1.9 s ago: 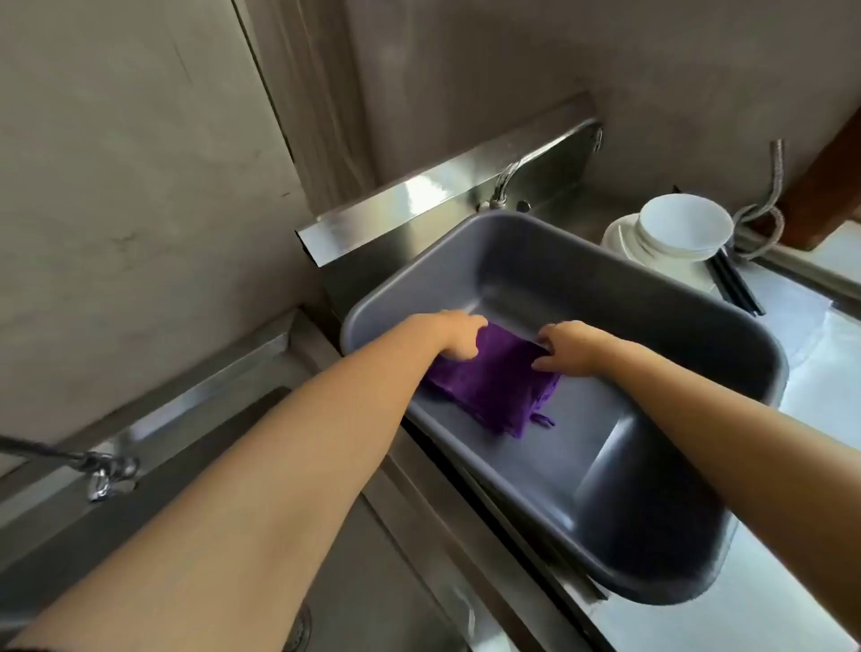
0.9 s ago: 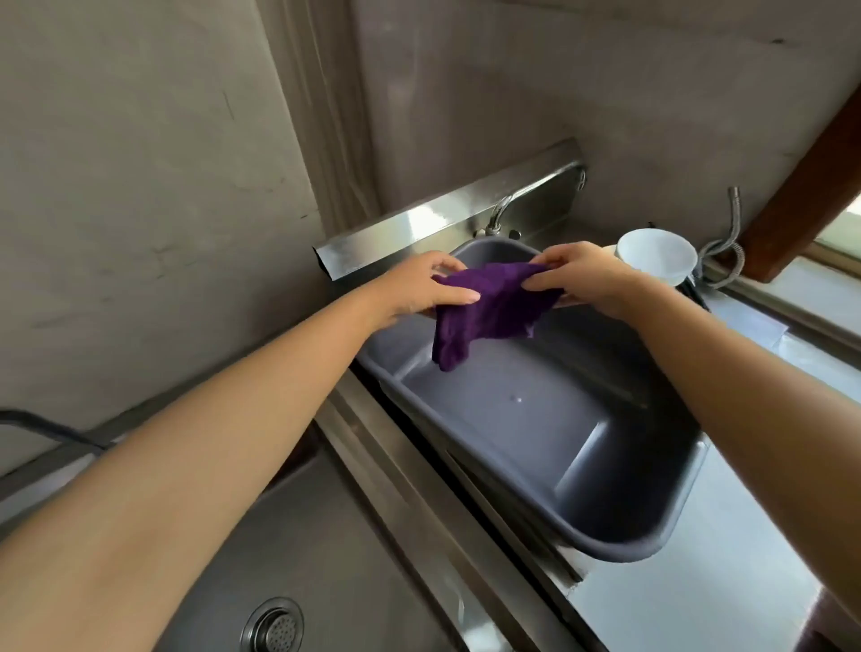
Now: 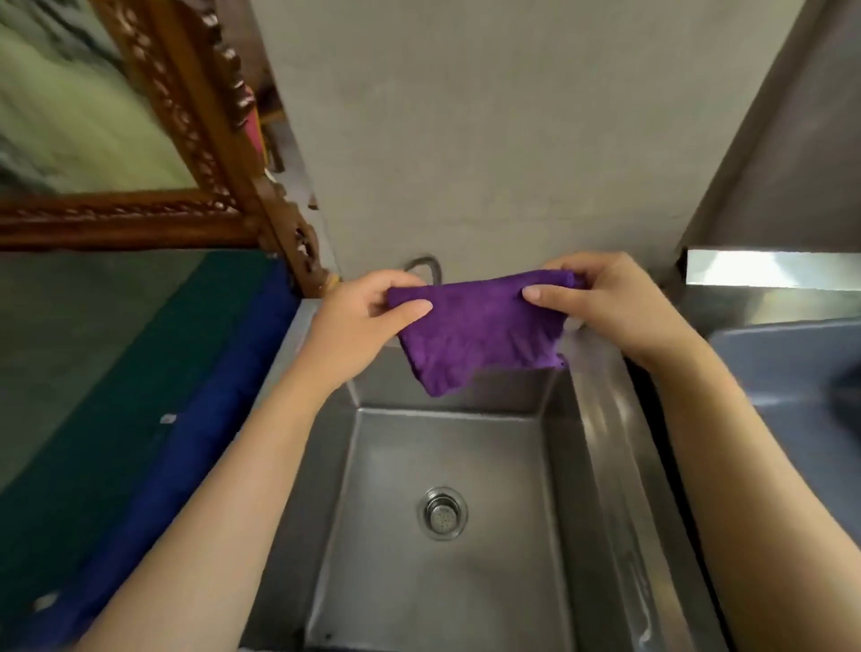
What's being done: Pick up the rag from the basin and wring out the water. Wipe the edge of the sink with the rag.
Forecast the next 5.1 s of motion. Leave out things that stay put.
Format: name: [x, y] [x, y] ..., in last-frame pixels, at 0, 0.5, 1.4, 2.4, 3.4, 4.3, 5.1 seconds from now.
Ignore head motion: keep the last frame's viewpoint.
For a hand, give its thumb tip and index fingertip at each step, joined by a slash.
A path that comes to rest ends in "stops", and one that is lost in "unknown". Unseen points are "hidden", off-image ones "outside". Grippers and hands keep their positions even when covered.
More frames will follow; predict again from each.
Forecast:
purple rag: [482, 327] [329, 406] [276, 387] [306, 364] [352, 346] [352, 340] [314, 325]
left hand: [429, 301]/[431, 282] [266, 383]/[264, 372] [246, 381]/[249, 374] [291, 357]/[285, 358] [297, 366]/[284, 346] [300, 367]/[284, 347] [304, 367]/[287, 348]
right hand: [522, 288]/[522, 293] [323, 371]/[332, 311] [292, 367]/[293, 362] [310, 341]/[331, 330] [340, 346]/[350, 327] [334, 349]/[340, 330] [292, 329]/[299, 311]

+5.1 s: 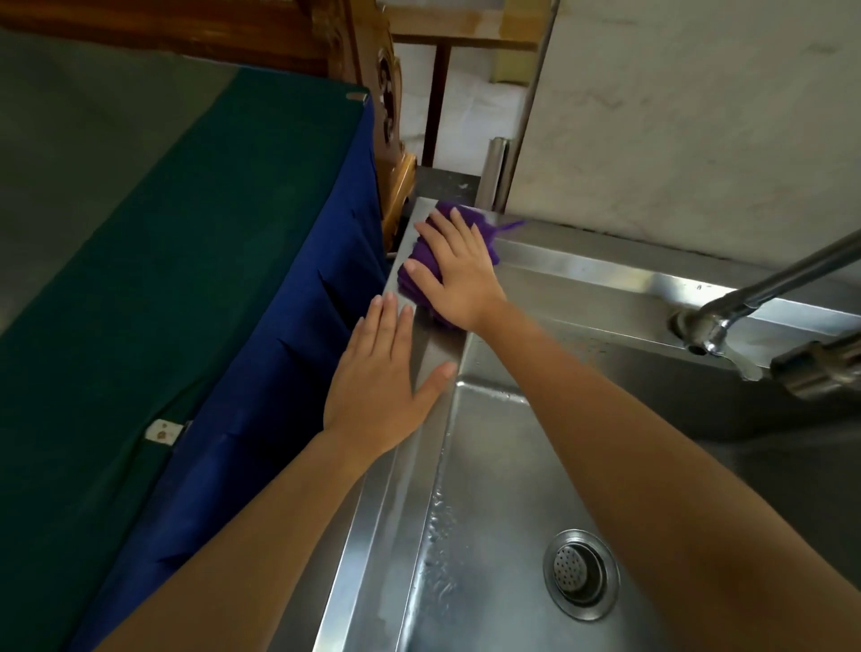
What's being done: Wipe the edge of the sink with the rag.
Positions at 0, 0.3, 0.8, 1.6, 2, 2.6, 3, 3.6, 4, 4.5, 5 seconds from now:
purple rag: [448, 255] [445, 288] [431, 364] [380, 489] [340, 511] [337, 537] [313, 597] outside outside outside outside
left hand: [449, 357]/[403, 298] [423, 408]/[384, 340] [371, 596]/[329, 495] outside/[291, 617] outside/[289, 643] outside outside outside outside outside outside
right hand: [411, 257]/[420, 220] [404, 291]/[423, 245] [384, 382]/[413, 326] [346, 473]/[382, 409] [334, 524]/[356, 438] [307, 540]/[329, 463] [284, 609]/[359, 532] outside/[326, 576] outside outside outside

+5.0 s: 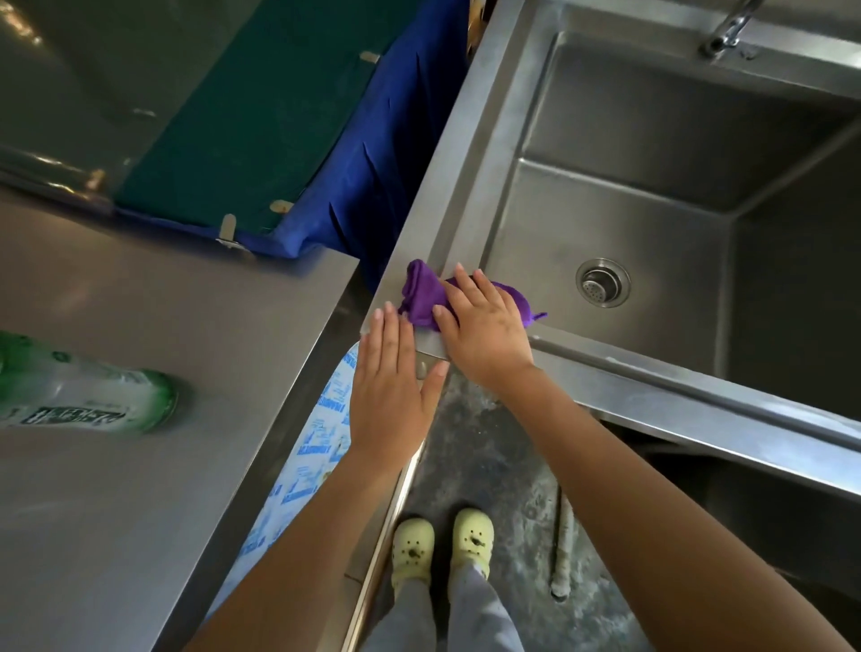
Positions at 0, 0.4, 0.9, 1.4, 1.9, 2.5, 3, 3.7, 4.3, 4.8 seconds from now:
purple rag: [457, 298] [516, 325] [555, 341] [617, 369] [756, 410] [831, 435] outside outside outside outside
left hand: [442, 357]/[402, 311] [444, 363]/[402, 308] [450, 352]/[406, 308] [557, 352]/[578, 327] [679, 402]/[674, 346] [712, 403]/[685, 355] [807, 436]/[784, 384] [808, 433]/[783, 385] outside outside
right hand: [437, 304]/[442, 276] [496, 325]/[505, 309] [530, 338]/[540, 337] [583, 363]/[590, 347] [746, 409]/[743, 391] [778, 421]/[784, 396] outside outside outside outside

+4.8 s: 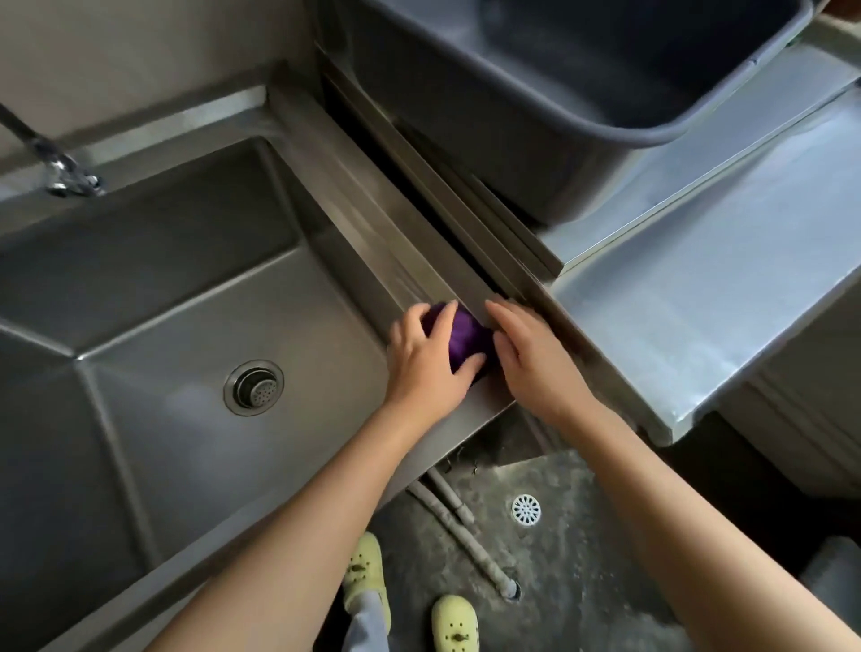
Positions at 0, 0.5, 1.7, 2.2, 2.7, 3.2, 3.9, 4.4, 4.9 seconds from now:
purple rag: [457, 336] [450, 314] [429, 292] [470, 344] [427, 286] [426, 281] [370, 221] [332, 181] [308, 156]
left hand: [475, 349]/[451, 299] [437, 305]/[423, 281] [420, 281]/[408, 259] [471, 333]/[450, 309] [422, 269]/[398, 248] [419, 266]/[397, 244] [366, 207]/[351, 195] [326, 164]/[307, 157] [301, 141]/[285, 136]
right hand: [497, 331]/[487, 298] [471, 345]/[481, 295] [483, 335]/[480, 302] [492, 356]/[496, 312] [485, 358]/[498, 310] [456, 343]/[475, 290] [370, 235]/[386, 186] [342, 192]/[346, 145] [314, 158]/[322, 118]

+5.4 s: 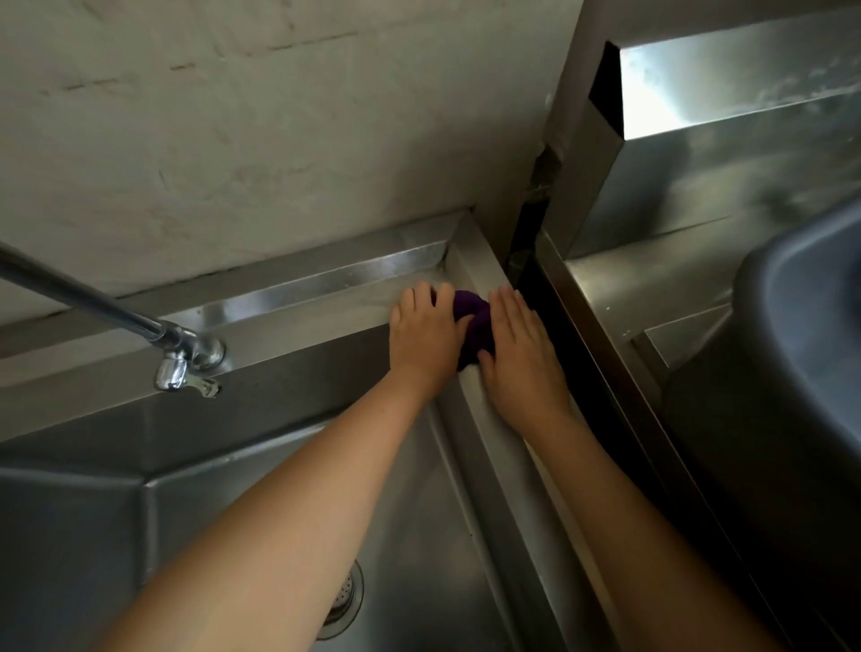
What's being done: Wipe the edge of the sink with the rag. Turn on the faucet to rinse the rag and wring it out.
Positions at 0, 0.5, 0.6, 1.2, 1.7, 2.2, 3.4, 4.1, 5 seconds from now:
purple rag: [467, 327] [436, 316] [433, 312] [266, 326] [427, 285] [406, 250] [470, 265] [444, 349] [139, 519]
left hand: [466, 310]/[444, 295] [320, 366]/[272, 326] [304, 376]/[255, 336] [284, 405]/[237, 354] [339, 345]/[298, 298] [366, 333]/[335, 284] [370, 336]/[336, 286] [359, 344]/[334, 291] [98, 513]/[115, 495]
right hand: [480, 344]/[496, 284] [430, 346]/[439, 287] [434, 332]/[437, 289] [270, 347]/[260, 309] [432, 296]/[440, 266] [410, 260]/[417, 226] [478, 275]/[478, 239] [439, 367]/[434, 324] [200, 397]/[221, 424]

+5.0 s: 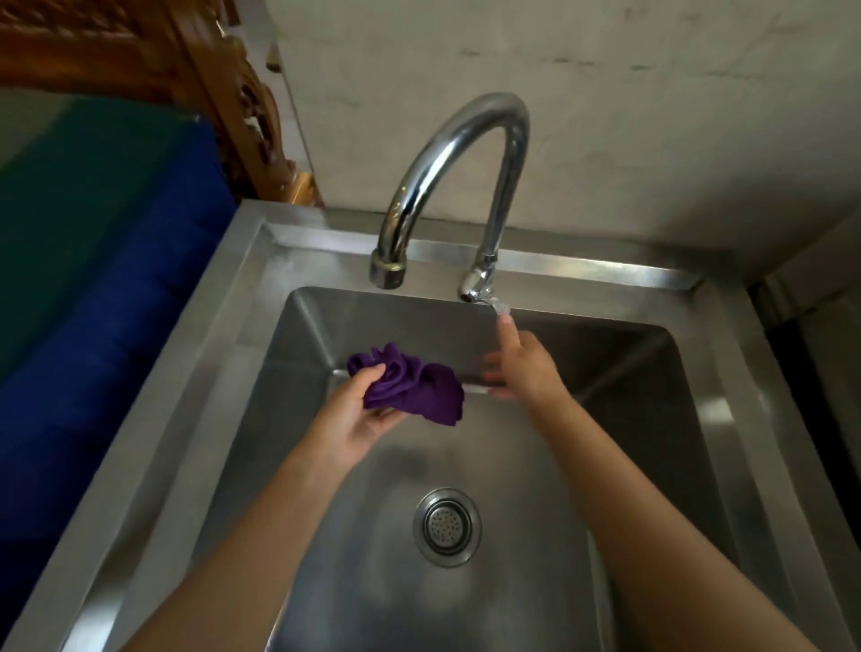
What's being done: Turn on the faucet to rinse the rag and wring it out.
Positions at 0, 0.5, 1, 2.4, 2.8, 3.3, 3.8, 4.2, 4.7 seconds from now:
purple rag: [409, 384] [387, 381] [399, 375] [398, 383] [400, 380] [409, 386] [389, 413] [406, 376] [399, 377]
small chrome faucet lever: [498, 307] [481, 294] stops
left hand: [387, 366]/[399, 359] [365, 359]/[379, 347] [381, 354]/[388, 342] [381, 352]/[389, 348] [374, 350]/[384, 349] [379, 346]/[402, 370] [390, 359]/[407, 378] [383, 340]/[399, 365] [376, 334]/[401, 366]
right hand: [502, 312]/[495, 341] [459, 269]/[468, 302] [463, 280]/[472, 290] [497, 262]/[525, 274] [418, 357]/[422, 348] [422, 329]/[428, 354] [373, 328]/[387, 354] [406, 307]/[418, 328] [421, 367]/[408, 360]

